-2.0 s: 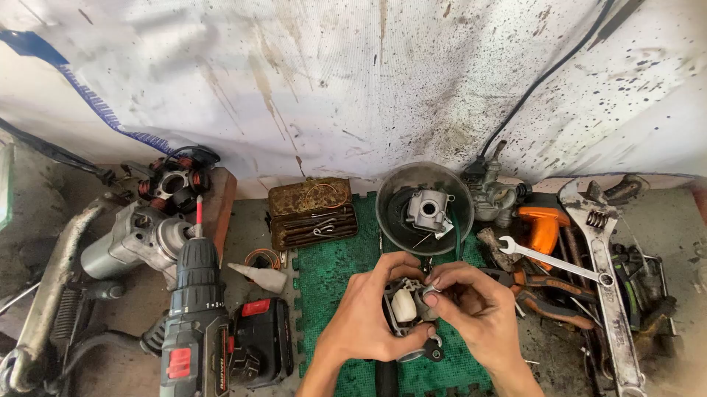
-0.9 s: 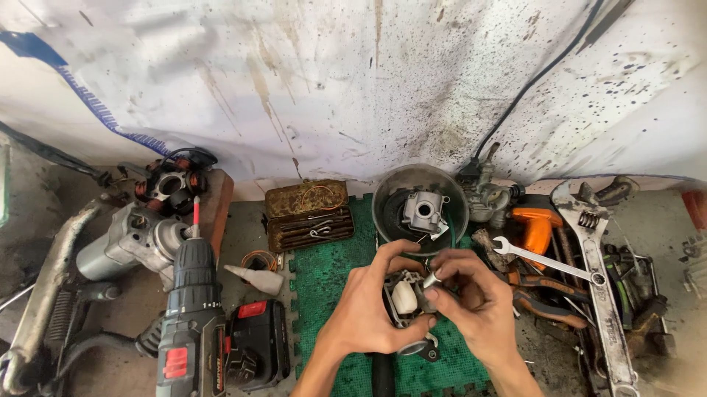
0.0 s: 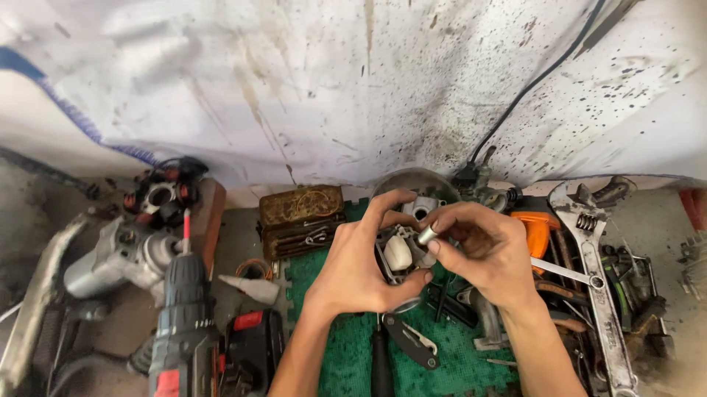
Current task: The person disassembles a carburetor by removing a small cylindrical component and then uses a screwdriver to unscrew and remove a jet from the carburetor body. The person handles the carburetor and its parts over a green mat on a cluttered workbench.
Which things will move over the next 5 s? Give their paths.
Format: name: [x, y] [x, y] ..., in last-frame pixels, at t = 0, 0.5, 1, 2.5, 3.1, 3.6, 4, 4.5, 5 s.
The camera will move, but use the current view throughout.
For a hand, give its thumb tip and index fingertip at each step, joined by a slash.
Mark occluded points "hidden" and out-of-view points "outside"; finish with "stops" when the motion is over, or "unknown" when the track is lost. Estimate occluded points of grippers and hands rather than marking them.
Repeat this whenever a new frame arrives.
carburetor body with white floats: [401, 255] [401, 227] [402, 227] [391, 230] [393, 230] [392, 231] [392, 231] [393, 229] [398, 227]
small silver cylindrical socket: [426, 235] [433, 212] [437, 217] [431, 220] [429, 217] [432, 218] [431, 215] [431, 213] [439, 203]
left hand: [423, 278]/[412, 193] [421, 253]/[419, 160] [424, 254]/[418, 157] [411, 258]/[411, 158] [413, 258]/[413, 158] [412, 259]/[412, 157] [413, 259]/[414, 158] [414, 259]/[412, 185] [435, 260]/[389, 173]
right hand: [434, 245]/[440, 231] [441, 223]/[454, 208] [449, 226]/[453, 209] [438, 229]/[450, 216] [435, 233]/[445, 212] [435, 230]/[451, 217] [434, 227]/[450, 212] [427, 225]/[445, 211] [428, 224]/[456, 193]

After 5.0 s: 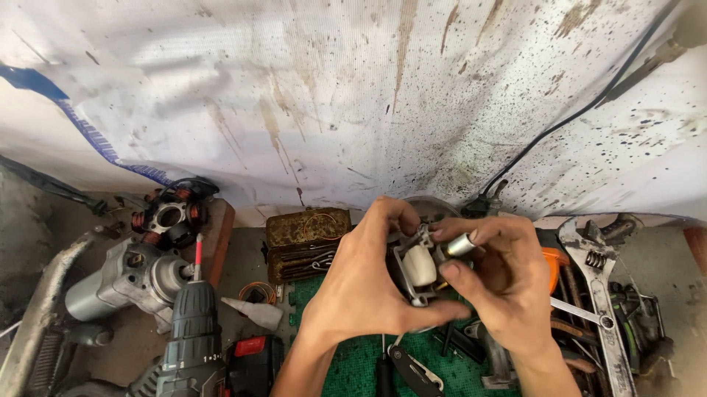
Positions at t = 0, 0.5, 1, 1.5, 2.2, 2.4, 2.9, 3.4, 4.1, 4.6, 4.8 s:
carburetor body with white floats: [419, 268] [480, 314] [427, 266] [408, 254] [406, 244] [406, 242] [400, 244] [398, 243] [398, 240] [396, 242] [393, 244]
small silver cylindrical socket: [460, 245] [546, 256] [498, 248] [471, 238] [466, 218] [470, 219] [457, 227] [463, 232] stops
left hand: [459, 307]/[411, 214] [452, 363]/[461, 258] [408, 240]/[415, 220] [404, 234]/[401, 210] [393, 225]/[390, 197] [389, 226]/[385, 197] [395, 225]/[387, 206] [400, 239]/[388, 205] [400, 240]/[390, 203] [399, 246]/[388, 205] [394, 246]/[384, 205]
right hand: [448, 266]/[477, 236] [557, 278]/[563, 253] [493, 262]/[519, 247] [476, 242]/[490, 233] [460, 221]/[481, 216] [465, 225]/[487, 217] [461, 232]/[475, 224] [468, 244]/[486, 229] [475, 236]/[483, 223] [475, 239]/[480, 221] [468, 246]/[476, 221]

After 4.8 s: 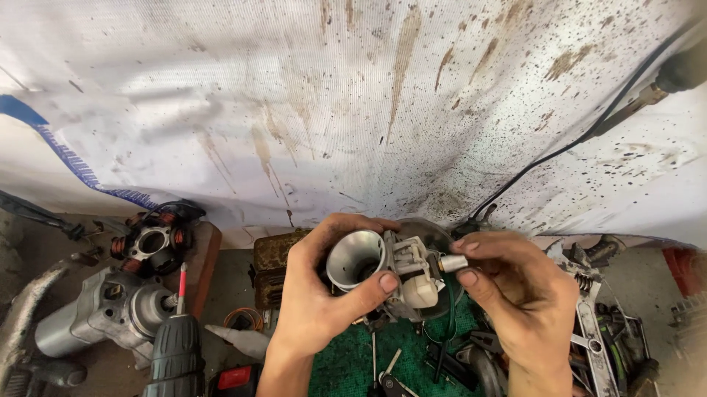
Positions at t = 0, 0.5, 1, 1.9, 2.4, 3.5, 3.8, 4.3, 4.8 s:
carburetor body with white floats: [390, 275] [388, 270] [389, 284] [388, 291] [385, 285] [392, 283] [388, 282] stops
small silver cylindrical socket: [454, 262] [454, 260] [465, 276] [466, 287] [458, 277] [461, 268] [457, 267] [456, 268] [455, 273]
brass jet tube: [440, 265] [440, 261] [448, 276] [448, 288] [443, 277] [445, 269] [442, 267] [441, 269] [440, 274]
left hand: [391, 278]/[379, 234] [387, 282]/[376, 234] [394, 306]/[379, 242] [390, 315]/[377, 250] [392, 307]/[374, 245] [404, 311]/[380, 250] [398, 308]/[376, 247] [398, 311]/[376, 249] [398, 316]/[375, 253]
right hand: [464, 274]/[471, 249] [467, 270]/[481, 238] [463, 293]/[483, 256] [470, 296]/[476, 281] [468, 288]/[474, 272] [462, 275]/[472, 249] [461, 279]/[472, 249] [491, 274]/[499, 241] [470, 281]/[482, 253]

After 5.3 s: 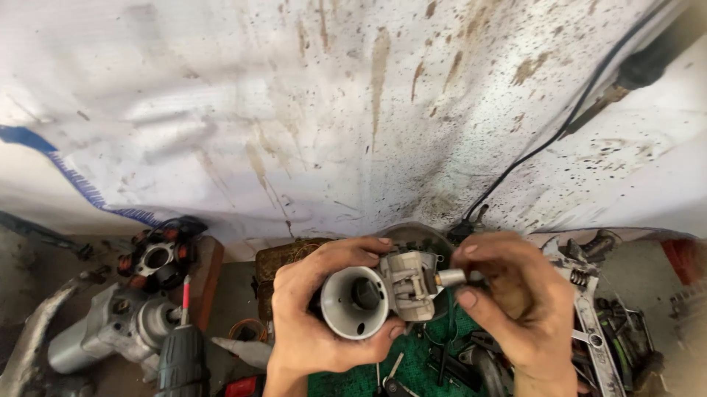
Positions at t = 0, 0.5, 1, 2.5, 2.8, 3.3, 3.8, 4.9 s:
carburetor body with white floats: [383, 293] [383, 296] [387, 296] [383, 297] [384, 300] [381, 301] [394, 307] [356, 313]
small silver cylindrical socket: [452, 278] [456, 279] [453, 283] [449, 281] [450, 281] [451, 284] [464, 289] [490, 285]
brass jet tube: [437, 280] [443, 280] [439, 284] [435, 282] [437, 284] [437, 284] [448, 289] [462, 298]
left hand: [395, 320]/[371, 259] [398, 325]/[373, 263] [400, 326]/[375, 263] [396, 324]/[369, 265] [398, 328]/[371, 269] [393, 328]/[368, 267] [408, 336]/[383, 271] [307, 310]/[341, 252]
right hand: [463, 289]/[474, 256] [474, 272]/[474, 256] [463, 283]/[470, 263] [463, 294]/[473, 269] [463, 291]/[465, 269] [457, 299]/[474, 270] [453, 303]/[455, 275] [485, 299]/[493, 270]

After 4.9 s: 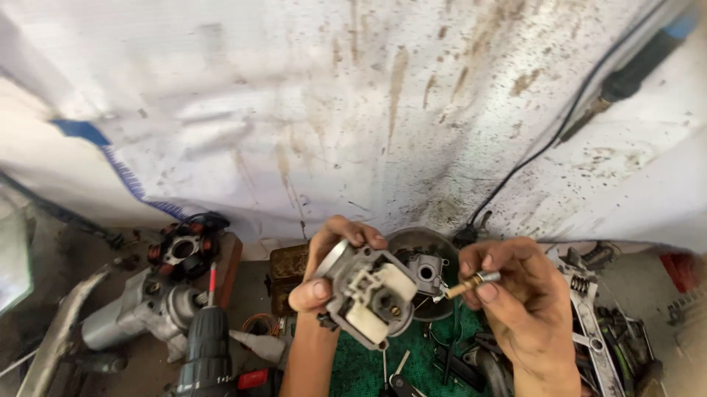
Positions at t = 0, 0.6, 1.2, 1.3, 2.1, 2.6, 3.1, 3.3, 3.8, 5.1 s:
carburetor body with white floats: [368, 294] [356, 269] [364, 270] [367, 269] [371, 264] [366, 264] [366, 265] [367, 265] [372, 270] [374, 236]
small silver cylindrical socket: [488, 277] [462, 275] [444, 275] [443, 276] hidden hidden hidden hidden hidden hidden
brass jet tube: [463, 288] [473, 310] [459, 291] [457, 288] [442, 267] [453, 266] [456, 275] hidden hidden [447, 270]
left hand: [326, 288]/[357, 242] [309, 262]/[341, 218] [320, 264]/[354, 220] [324, 264]/[355, 220] [332, 259]/[360, 216] [327, 263]/[355, 217] [327, 263]/[355, 217] [328, 264]/[356, 217] [334, 269]/[359, 221] [357, 270]/[335, 187]
right hand: [484, 288]/[491, 264] [490, 311]/[483, 302] [440, 285]/[440, 263] [439, 285]/[438, 263] [443, 278]/[443, 263] [456, 275]/[454, 264] [459, 275]/[456, 260] [452, 281]/[453, 268] [456, 279]/[454, 265] outside/[496, 380]

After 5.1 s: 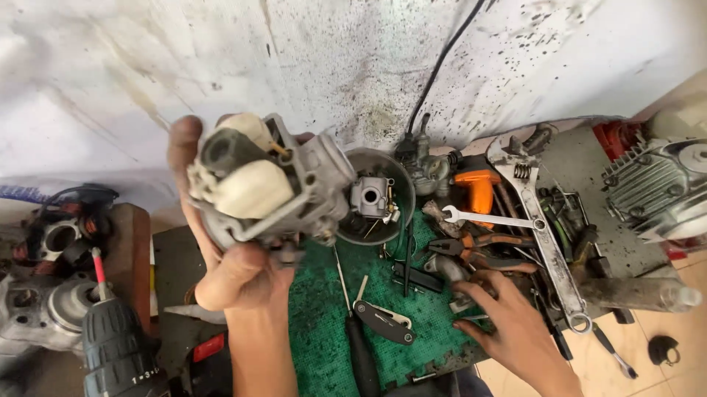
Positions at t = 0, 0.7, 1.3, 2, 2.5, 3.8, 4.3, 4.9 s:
carburetor body with white floats: [265, 185] [285, 214] [266, 212] [250, 198] [280, 236] [328, 324] [310, 321] [325, 323]
curved gray metal intake pipe: [453, 276] [470, 281] [445, 282] stops
black folding multi-tool: [383, 322] [383, 322] [383, 322] [387, 305] [425, 246] [552, 250] [548, 241] [526, 252]
left hand: [236, 244]/[195, 128] [254, 259]/[246, 161] [236, 254]/[235, 157] [242, 248]/[218, 167] [255, 266]/[240, 193] [345, 342]/[322, 298] [305, 338]/[292, 291] [325, 344]/[308, 295]
right hand: [457, 324]/[457, 288] [491, 296]/[491, 272] [469, 298]/[473, 280] [397, 331]/[384, 276] [450, 235]/[410, 168] [604, 171]/[600, 210] [592, 167]/[586, 210] [571, 175]/[560, 220]

